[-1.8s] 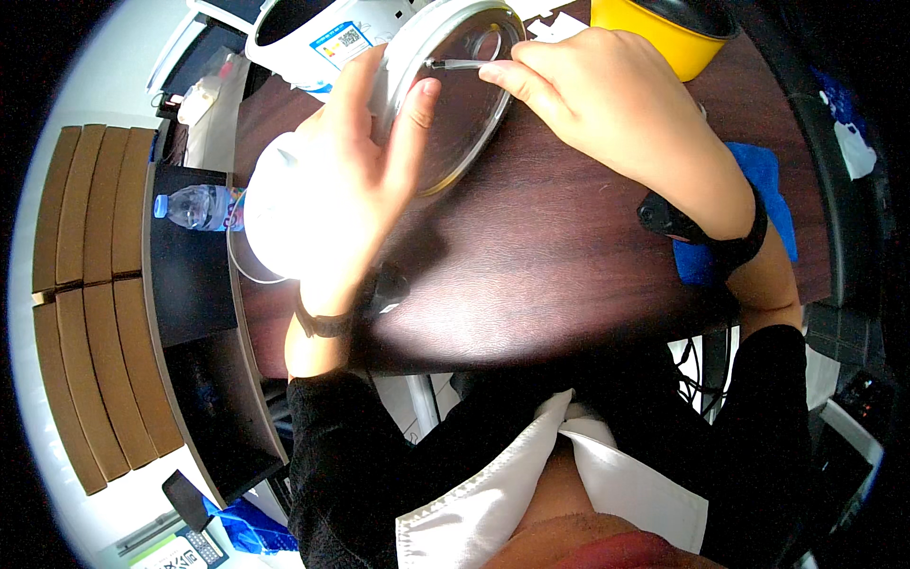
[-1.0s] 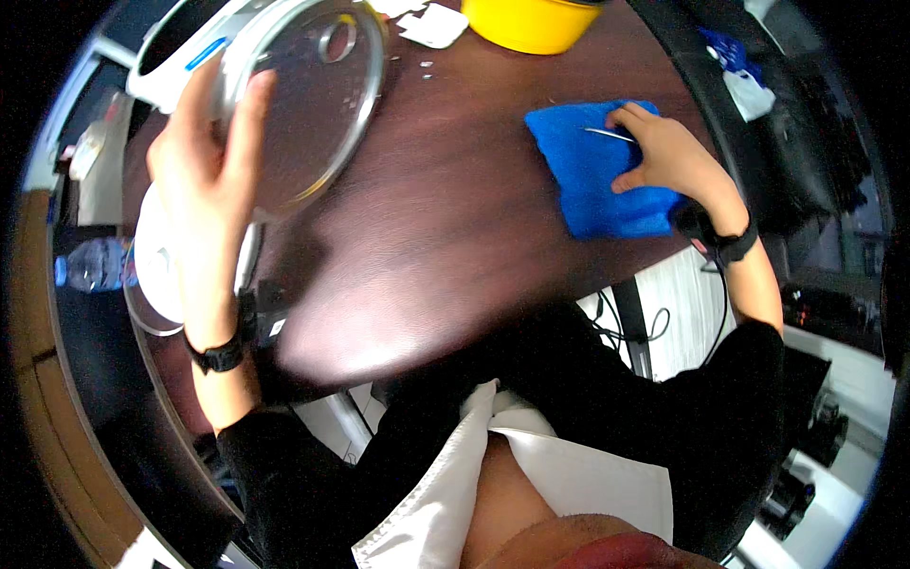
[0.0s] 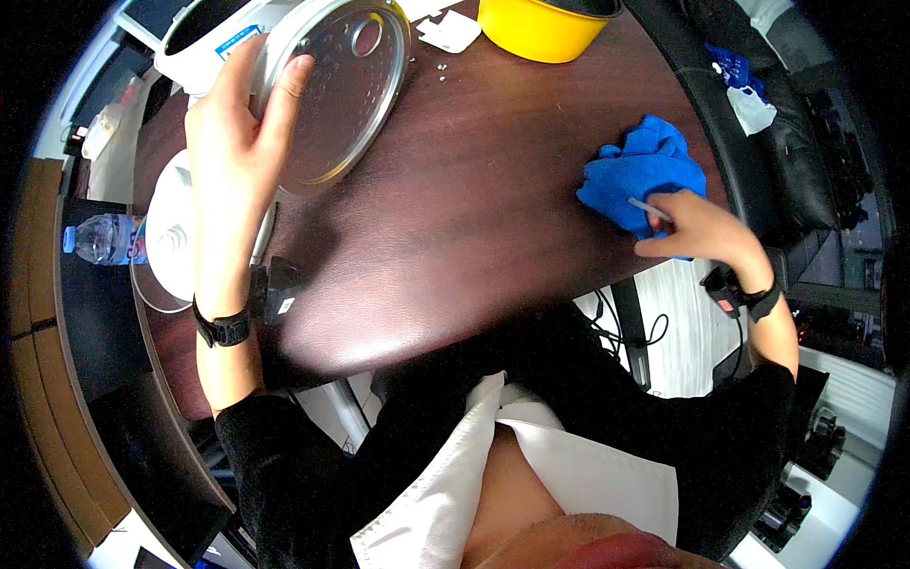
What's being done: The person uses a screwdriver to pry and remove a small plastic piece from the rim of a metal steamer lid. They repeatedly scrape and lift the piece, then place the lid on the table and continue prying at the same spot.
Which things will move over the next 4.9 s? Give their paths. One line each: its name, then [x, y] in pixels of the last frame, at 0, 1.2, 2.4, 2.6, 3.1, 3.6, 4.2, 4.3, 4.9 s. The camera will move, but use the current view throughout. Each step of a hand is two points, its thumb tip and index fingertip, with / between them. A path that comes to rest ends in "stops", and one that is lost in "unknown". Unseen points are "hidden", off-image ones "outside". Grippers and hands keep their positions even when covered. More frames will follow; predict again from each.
round metal inner lid with white rim: [336, 88] [338, 68] [340, 92] [346, 92] [350, 98] [363, 88] [342, 90] [342, 88] [334, 67]
flathead screwdriver with gray handle: [657, 213] [412, 126] [419, 152] [416, 150] [391, 73] [413, 53] [421, 110] [422, 113] [375, 79]
blue cloth: [640, 178] [630, 125] stops
left hand: [308, 60]/[268, 40] [327, 70]/[292, 44] [338, 103]/[298, 70] [338, 104]/[299, 71] [330, 98]/[294, 66] [344, 96]/[302, 62] [329, 85]/[290, 57] [334, 82]/[293, 55] [342, 90]/[300, 47]
right hand: [648, 239]/[667, 218] [369, 67]/[414, 135] [390, 99]/[424, 174] [388, 98]/[430, 172] [396, 81]/[431, 108] [415, 61]/[451, 44] [387, 65]/[446, 123] [385, 68]/[442, 127] [376, 91]/[421, 123]

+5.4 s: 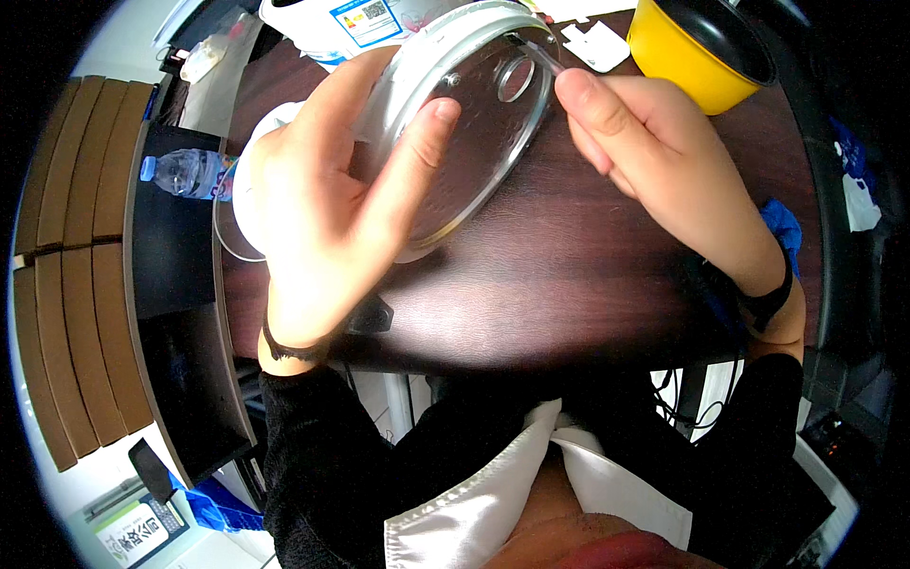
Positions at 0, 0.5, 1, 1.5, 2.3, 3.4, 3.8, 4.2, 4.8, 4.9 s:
round metal inner lid with white rim: [464, 128] [465, 125] [458, 89] [446, 126] [467, 93] [465, 111] [447, 175] [451, 194] [477, 208] [477, 208]
flathead screwdriver with gray handle: [555, 68] [555, 180] [504, 94] [577, 171] [563, 192] [571, 179] [605, 140] [588, 155] stops
left hand: [437, 117]/[394, 63] [447, 122]/[406, 68] [461, 109]/[414, 50] [424, 112]/[384, 67] [455, 128]/[409, 74] [453, 114]/[410, 71] [405, 82]/[407, 79] [398, 129]/[384, 119] [296, 359]/[140, 64] [283, 334]/[150, 92]
right hand: [552, 90]/[594, 152] [521, 116]/[573, 205] [509, 113]/[559, 148] [533, 94]/[593, 193] [519, 117]/[576, 220] [535, 108]/[582, 198] [570, 73]/[577, 121] [550, 103]/[562, 143] [560, 111]/[573, 148] [554, 117]/[568, 150]

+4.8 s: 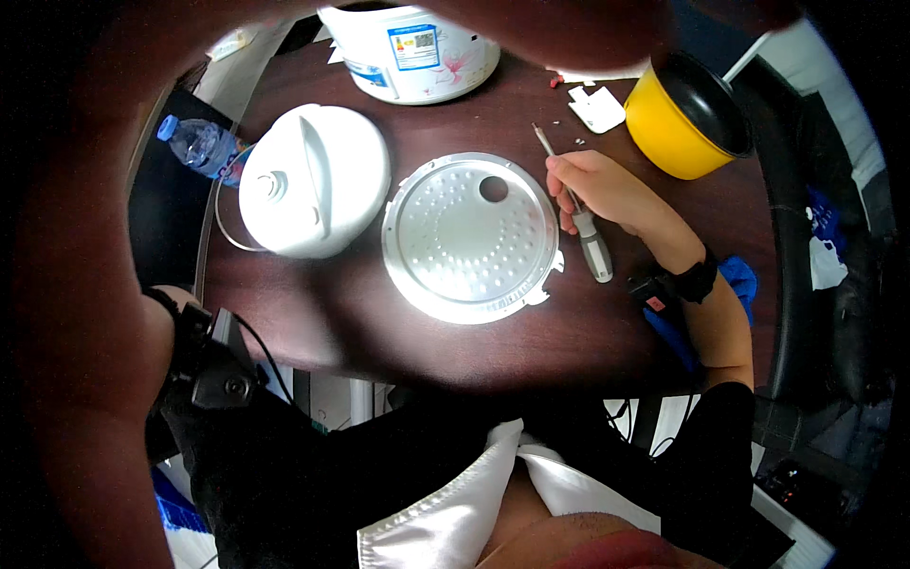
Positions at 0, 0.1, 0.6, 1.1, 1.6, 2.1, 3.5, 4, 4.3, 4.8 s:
flathead screwdriver with gray handle: [576, 206] [575, 205] [575, 209] [574, 205] [571, 197] [567, 196] [563, 206] [555, 203] [557, 203] [564, 192]
left hand: [392, 297]/[374, 30] [366, 283]/[337, 52] [235, 130]/[208, 31] [246, 174]/[215, 56] [364, 235]/[345, 109] [392, 228]/[383, 119] [407, 208]/[395, 134] [414, 206]/[403, 135] [401, 210]/[389, 141] [368, 240]/[353, 131]
right hand: [554, 163]/[560, 196] [548, 167]/[555, 197] [547, 171]/[556, 202] [538, 160]/[548, 197] [549, 151]/[552, 187] [548, 151]/[549, 186] [534, 158]/[536, 193] [527, 158]/[528, 193] [527, 157]/[531, 191] [540, 151]/[544, 188]

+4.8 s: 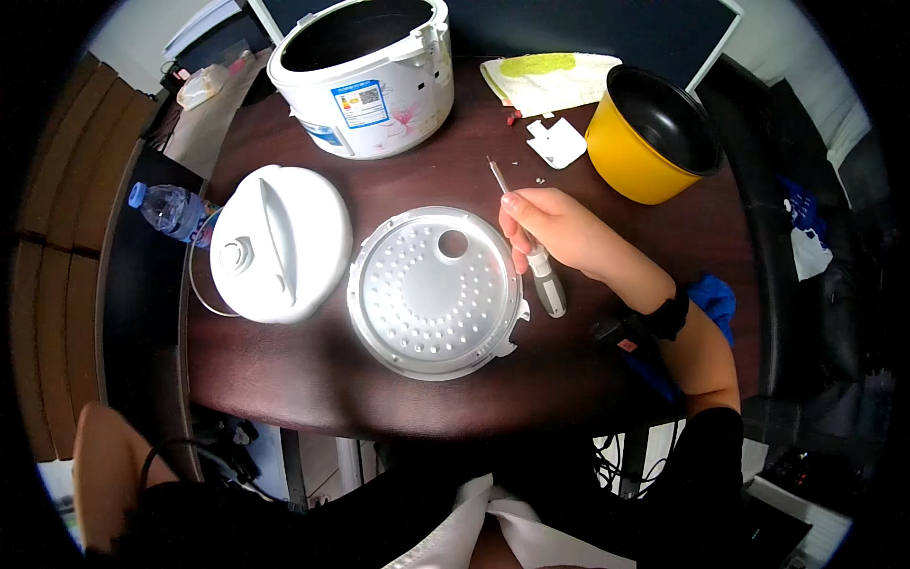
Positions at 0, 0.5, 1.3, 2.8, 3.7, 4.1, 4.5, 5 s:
round metal inner lid with white rim: [435, 293] [435, 293] [463, 298] [453, 252] [459, 247] [460, 197] stops
flathead screwdriver with gray handle: [530, 242] [530, 241] [526, 268] [542, 292] [547, 308] [527, 220] [545, 206] [544, 287]
left hand: [317, 336]/[295, 223] [391, 296]/[353, 262] [427, 277]/[396, 240] [463, 224]/[469, 141] [470, 228]/[479, 141] [463, 229]/[470, 136] [459, 223]/[464, 134] [456, 217]/[463, 132]
right hand: [503, 201]/[509, 239] [508, 196]/[509, 235] [487, 218]/[495, 255] [529, 243]/[528, 307] [538, 241]/[544, 320] [525, 236]/[546, 273] [541, 221]/[571, 240] [529, 226]/[542, 300]

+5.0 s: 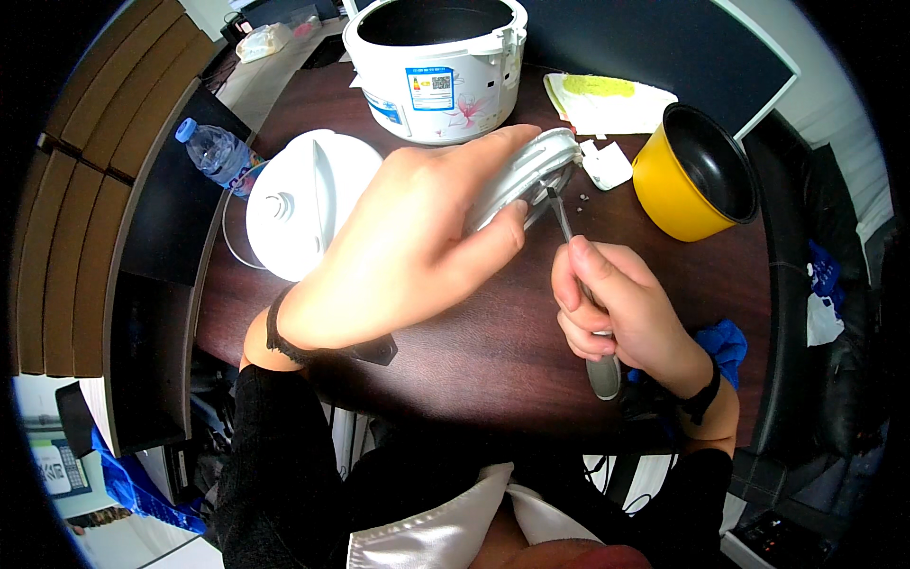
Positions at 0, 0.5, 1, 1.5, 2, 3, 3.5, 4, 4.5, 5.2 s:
round metal inner lid with white rim: [526, 185] [528, 183] [528, 177] [531, 175] [508, 204] [526, 192] [515, 198] [518, 190] [511, 195] [530, 188]
flathead screwdriver with gray handle: [583, 292] [560, 259] [560, 259] [567, 190] [595, 260] [587, 195] [592, 265] [588, 271] [585, 274] [584, 284]
right hand: [580, 231]/[578, 304] [563, 216]/[547, 276] [568, 210]/[553, 265] [563, 201]/[570, 225] [588, 198]/[589, 268] [581, 205]/[609, 215] [579, 202]/[580, 269] [577, 207]/[578, 276] [575, 210]/[575, 281] [564, 226]/[573, 286]

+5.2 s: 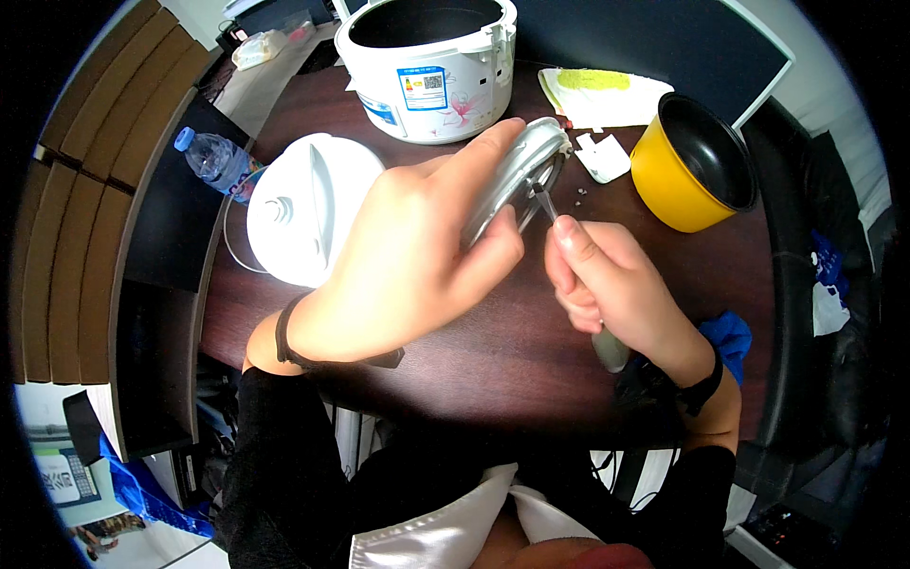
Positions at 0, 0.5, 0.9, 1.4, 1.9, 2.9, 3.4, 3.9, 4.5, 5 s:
round metal inner lid with white rim: [520, 182] [522, 181] [512, 167] [508, 161] [474, 194] [481, 152] [505, 189] [491, 213] [451, 203] [419, 170]
flathead screwdriver with gray handle: [580, 277] [635, 225] [587, 177] [573, 184] [623, 140] [624, 188] [636, 169] [636, 183] [582, 205] [580, 201]
left hand: [499, 215]/[524, 123] [509, 213]/[525, 121] [505, 205]/[516, 114] [504, 192]/[512, 109] [478, 136]/[455, 72] [432, 103]/[440, 37] [461, 146]/[465, 94] [464, 170]/[470, 125] [448, 165]/[429, 105] [426, 128]/[400, 91]
right hand: [557, 220]/[569, 279] [571, 205]/[580, 216] [533, 173]/[538, 183] [526, 180]/[547, 165] [588, 137]/[605, 157] [618, 114]/[589, 132] [592, 128]/[582, 143] [651, 120]/[611, 153] [563, 178]/[559, 206] [564, 170]/[552, 201]

